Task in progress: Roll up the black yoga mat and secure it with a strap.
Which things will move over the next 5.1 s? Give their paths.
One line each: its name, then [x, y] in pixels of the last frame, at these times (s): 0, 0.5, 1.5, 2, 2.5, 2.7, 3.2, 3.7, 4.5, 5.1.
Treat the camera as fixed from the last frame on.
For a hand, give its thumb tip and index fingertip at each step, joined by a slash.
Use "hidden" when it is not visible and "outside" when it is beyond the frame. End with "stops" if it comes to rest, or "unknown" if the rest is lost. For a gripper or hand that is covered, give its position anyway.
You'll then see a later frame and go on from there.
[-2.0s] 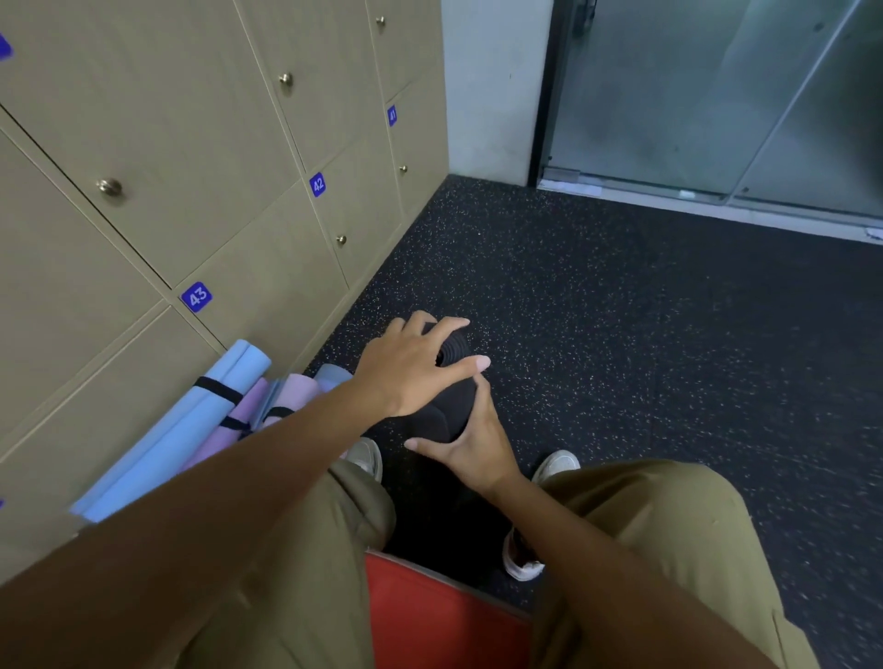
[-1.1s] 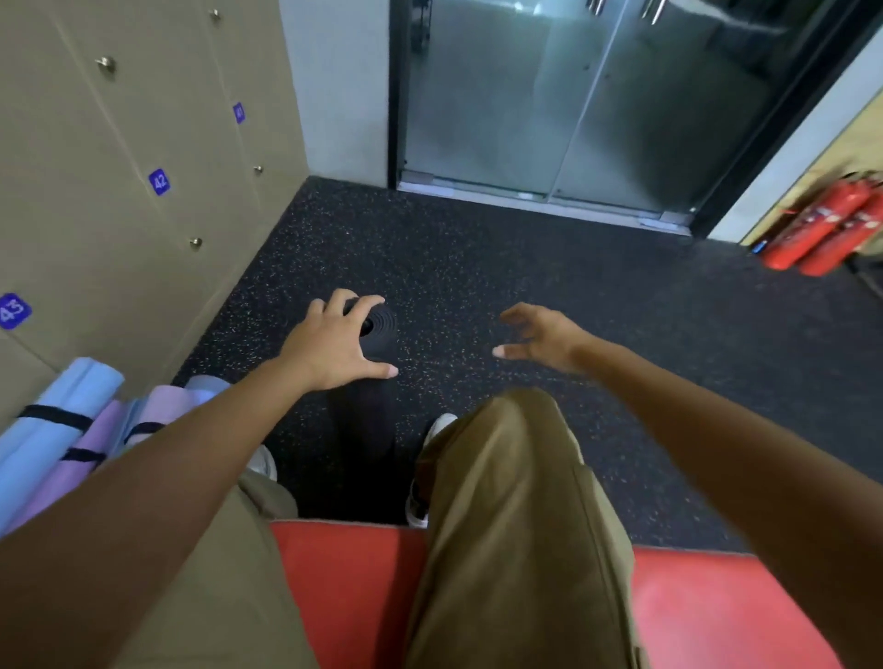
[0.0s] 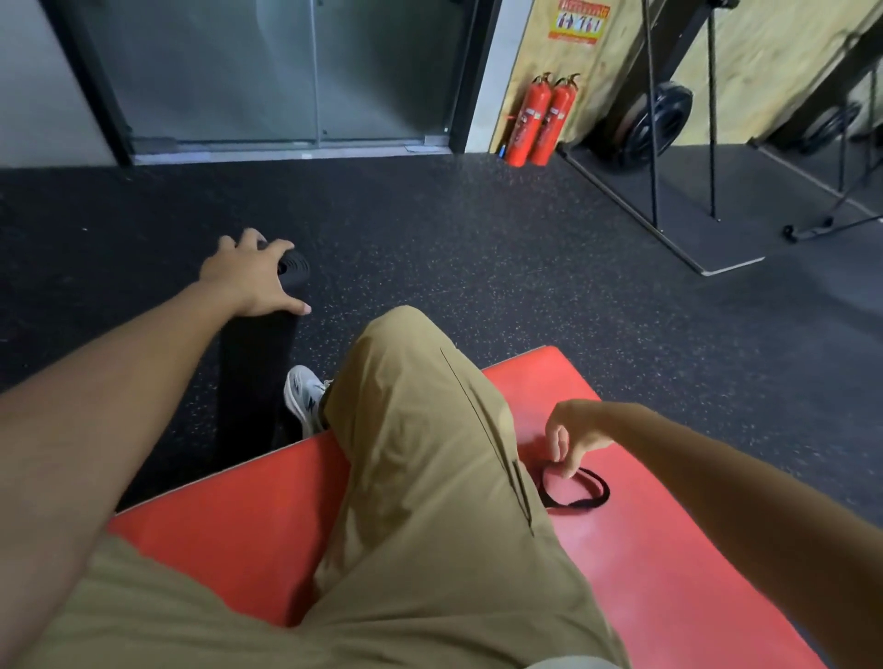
black rolled yoga mat: [257, 359] [257, 358] [230, 360] [225, 359] [211, 361] [199, 363] [145, 359] [128, 360] [130, 366] [121, 372]
black elastic strap: [574, 488] [571, 490] [479, 325] [444, 276] [376, 254] [312, 250] [166, 304] [139, 312] [111, 314] [97, 356]
left hand: [318, 313]/[290, 245] [317, 310]/[286, 242] [282, 302]/[242, 235] [273, 298]/[228, 234] [247, 319]/[207, 244] [205, 343]/[189, 251] [162, 361]/[72, 239] [109, 295]/[76, 266] [105, 300]/[106, 322] [25, 339]/[55, 304]
right hand: [567, 482]/[560, 464] [550, 482]/[549, 458] [477, 294]/[461, 307] [434, 274]/[428, 249] [364, 279]/[363, 241] [306, 282]/[301, 233] [182, 358]/[120, 271] [156, 363]/[94, 277] [134, 371]/[74, 277] [117, 378]/[61, 288]

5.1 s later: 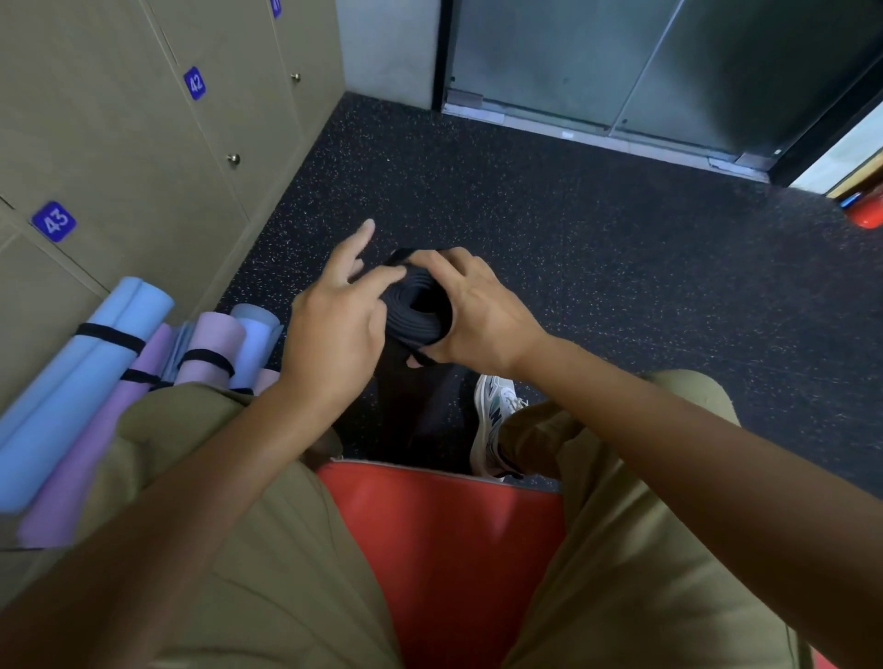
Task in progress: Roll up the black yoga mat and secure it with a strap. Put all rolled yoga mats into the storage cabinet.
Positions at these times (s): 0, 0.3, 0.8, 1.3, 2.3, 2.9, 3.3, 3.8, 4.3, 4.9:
black rolled yoga mat: [418, 361] [420, 363] [424, 363] [425, 355] [425, 358] [438, 330] [423, 325] [417, 315] [385, 276] [171, 299]
black elastic strap: [403, 331] [405, 339] [412, 345] [411, 352] [422, 371] [436, 341] [428, 341] [425, 320] [390, 267] [167, 285]
left hand: [369, 302]/[400, 275] [360, 311]/[384, 275] [367, 304]/[392, 259] [380, 332]/[401, 276] [376, 363]/[388, 327] [393, 318]/[395, 328] [437, 328]/[394, 256] [440, 303]/[384, 240] [407, 236]/[302, 157] [139, 234]/outside
right hand: [412, 363]/[408, 259] [422, 361]/[423, 244] [433, 356]/[429, 209] [423, 354]/[466, 213] [447, 402]/[474, 294] [440, 361]/[460, 287] [457, 299]/[448, 295] [467, 323]/[470, 290] [465, 310]/[461, 287] [399, 304]/[385, 278]

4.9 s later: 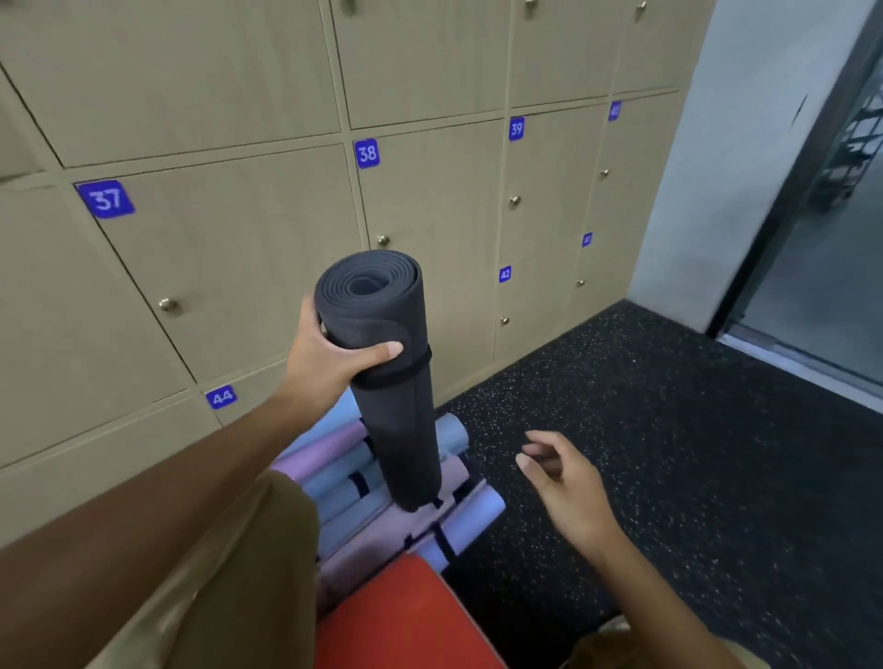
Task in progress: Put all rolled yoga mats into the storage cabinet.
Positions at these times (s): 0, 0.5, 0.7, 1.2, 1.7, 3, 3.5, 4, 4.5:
black rolled yoga mat: [390, 382] [239, 363] [222, 354] [227, 308] [252, 319] [391, 331] [405, 257] [409, 243] [392, 283]
black elastic strap: [393, 375] [246, 346] [230, 341] [239, 307] [262, 311] [400, 317] [404, 245] [413, 256] [403, 283]
wooden locker door number 38: [435, 221] [435, 221] [435, 221] [435, 221] [447, 205] [585, 212] stops
left hand: [397, 350]/[351, 293] [273, 337]/[230, 293] [270, 338]/[229, 302] [274, 314]/[238, 291] [293, 313]/[260, 289] [418, 318]/[389, 286] [407, 236]/[363, 199] [420, 239]/[386, 185] [393, 250]/[385, 269]
right hand: [521, 461]/[523, 437] [421, 368]/[424, 352] [383, 309]/[390, 297] [370, 259]/[374, 242] [380, 261]/[386, 250] [611, 256]/[626, 250] [504, 291]/[516, 299] [430, 263]/[408, 304] [415, 269]/[424, 286]

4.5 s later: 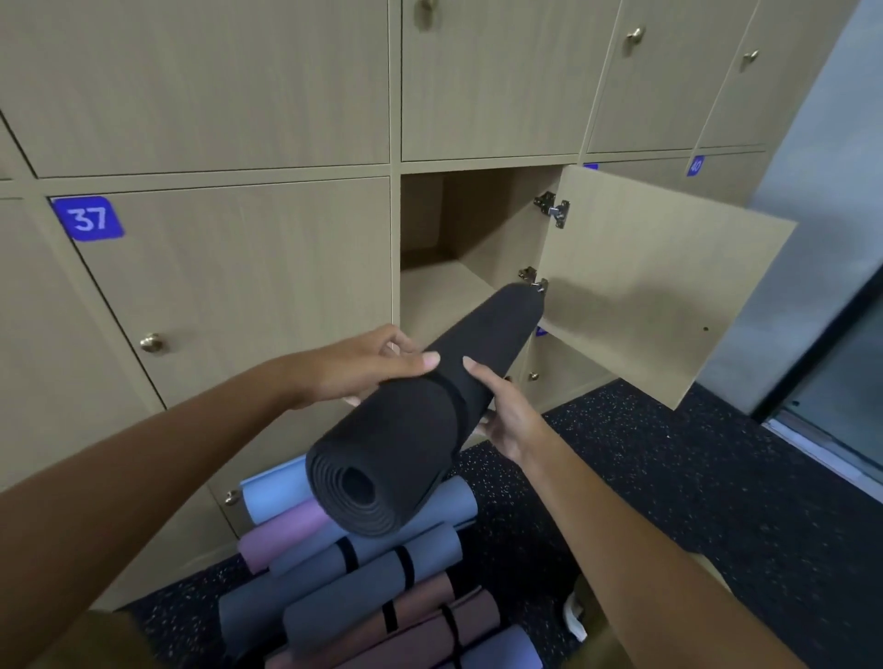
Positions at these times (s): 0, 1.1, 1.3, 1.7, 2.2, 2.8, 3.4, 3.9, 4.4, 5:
black rolled yoga mat: [435, 400] [463, 272] [451, 260] [440, 246] [423, 243] [425, 246] [419, 253] stops
black elastic strap: [448, 400] [456, 309] [449, 290] [436, 281] [417, 276] [424, 279] [416, 274] stops
wooden locker door number 38: [655, 280] [655, 280] [655, 280] [655, 280] [655, 280] [655, 280] [655, 280] [643, 273] [639, 285] [531, 286]
left hand: [443, 354]/[423, 359] [476, 312]/[436, 278] [470, 295]/[433, 262] [456, 291]/[423, 254] [438, 287]/[408, 252] [444, 286]/[429, 261] [539, 340]/[535, 331] [529, 356]/[528, 358] [508, 367]/[503, 371] [396, 384]/[395, 386]
right hand: [459, 357]/[464, 366] [518, 370]/[520, 365] [515, 375]/[517, 369] [518, 376]/[518, 368] [514, 376]/[516, 367] [524, 370]/[529, 358] [641, 344]/[644, 326] [708, 309]/[737, 302] [670, 334]/[690, 318] [494, 343]/[528, 309]

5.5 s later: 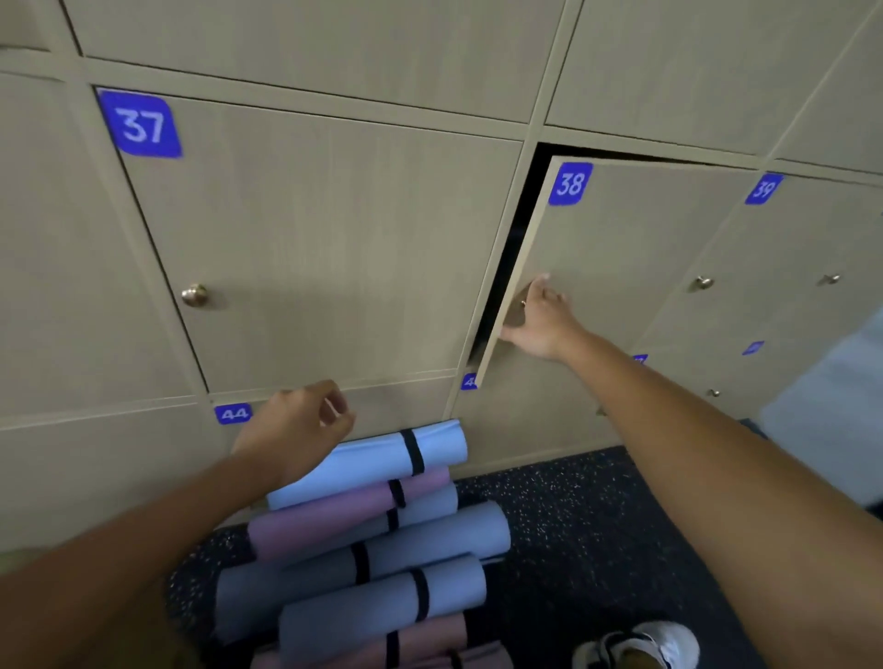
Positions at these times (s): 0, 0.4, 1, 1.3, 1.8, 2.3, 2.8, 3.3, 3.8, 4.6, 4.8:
wooden locker door number 38: [621, 269] [613, 248] [560, 264] [560, 264] [560, 264] [560, 264] [560, 264] [560, 264] hidden hidden hidden
wooden locker door number 37: [331, 255] [331, 255] [331, 255] [342, 240] [320, 320] [542, 391] [613, 362] [513, 405] stops
light blue rolled yoga mat: [366, 465] [366, 465] [366, 465] [366, 465] [366, 465] [366, 465] [366, 465] [366, 465] [368, 455] [340, 484] [293, 476]
left hand: [351, 411]/[341, 417] [331, 409]/[323, 415] [180, 445]/[176, 451] [87, 453]/[84, 456] [73, 485]/[68, 486] [283, 564]/[271, 567] [306, 616]/[293, 622] [317, 517]/[308, 512] [333, 486]/[334, 435] [323, 511]/[302, 474] [267, 514]/[241, 468]
right hand: [495, 325]/[549, 274] [487, 312]/[530, 261] [242, 346]/[236, 286] [185, 321]/[171, 296] [174, 459]/[230, 461] [527, 570]/[565, 574] [657, 537]/[683, 536] [483, 575]/[518, 561] [399, 545]/[421, 519] [374, 546]/[394, 542] [358, 518]/[383, 519]

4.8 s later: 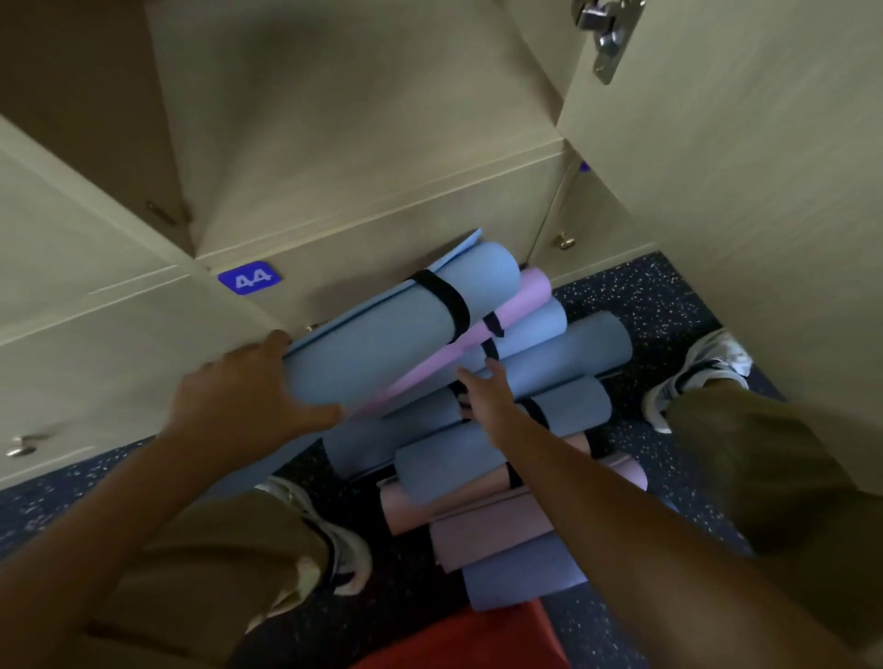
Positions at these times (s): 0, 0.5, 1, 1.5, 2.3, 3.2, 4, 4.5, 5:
light blue rolled yoga mat: [366, 352] [303, 341] [321, 350] [307, 305] [260, 135] [167, 41] [183, 71] stops
purple rolled yoga mat: [448, 352] [445, 341] [464, 359] [477, 349] [360, 142] [259, 43] [280, 72] stops
left hand: [348, 412]/[291, 355] [270, 410]/[222, 339] [291, 418]/[233, 352] [257, 394]/[253, 389] [316, 226]/[232, 127] [224, 173]/[219, 126] [383, 304]/[374, 275] [437, 378]/[425, 336] [436, 390]/[415, 337]
right hand: [456, 367]/[483, 359] [426, 341]/[440, 352] [448, 371]/[455, 375] [482, 340]/[498, 342] [338, 124]/[381, 109] [246, 56]/[285, 51] [462, 279]/[463, 267] [524, 403]/[541, 408] [506, 411]/[530, 436]

